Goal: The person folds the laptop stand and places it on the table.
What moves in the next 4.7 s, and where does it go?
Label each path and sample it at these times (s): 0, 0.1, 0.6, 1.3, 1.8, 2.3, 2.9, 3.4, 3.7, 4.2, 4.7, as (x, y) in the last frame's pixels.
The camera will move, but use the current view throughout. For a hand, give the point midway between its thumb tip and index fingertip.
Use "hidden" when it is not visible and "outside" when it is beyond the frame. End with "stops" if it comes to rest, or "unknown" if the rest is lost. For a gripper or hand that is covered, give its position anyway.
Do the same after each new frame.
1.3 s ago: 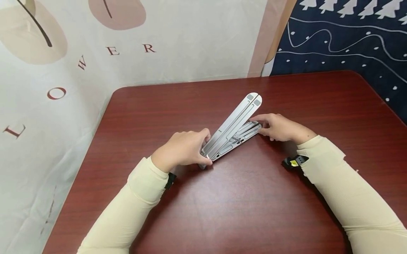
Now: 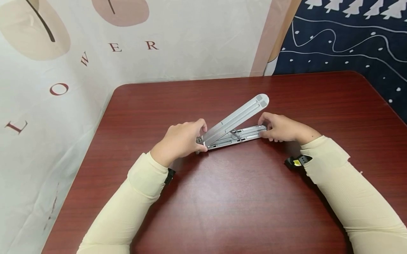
silver folding laptop stand: (233, 128) (233, 128) (232, 127) (231, 128) (229, 131) (230, 132) (230, 134) (230, 134) stops
left hand: (199, 142) (199, 141) (198, 138) (195, 131) (192, 130) (191, 128) (192, 126) (194, 123) (195, 122) (197, 121) (199, 119)
right hand: (255, 130) (254, 131) (255, 133) (254, 142) (252, 149) (250, 150) (248, 149) (246, 149) (244, 149) (242, 151) (241, 152)

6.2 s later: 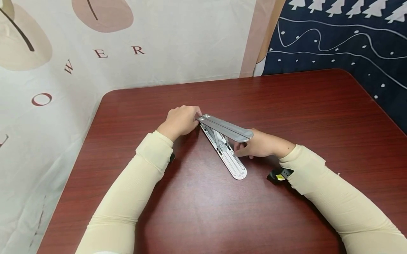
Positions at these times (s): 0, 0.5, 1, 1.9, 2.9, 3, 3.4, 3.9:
left hand: (193, 118) (194, 118) (195, 118) (195, 121) (206, 135) (206, 135) (207, 136) (205, 129)
right hand: (230, 154) (231, 154) (230, 156) (229, 157) (225, 135) (224, 136) stops

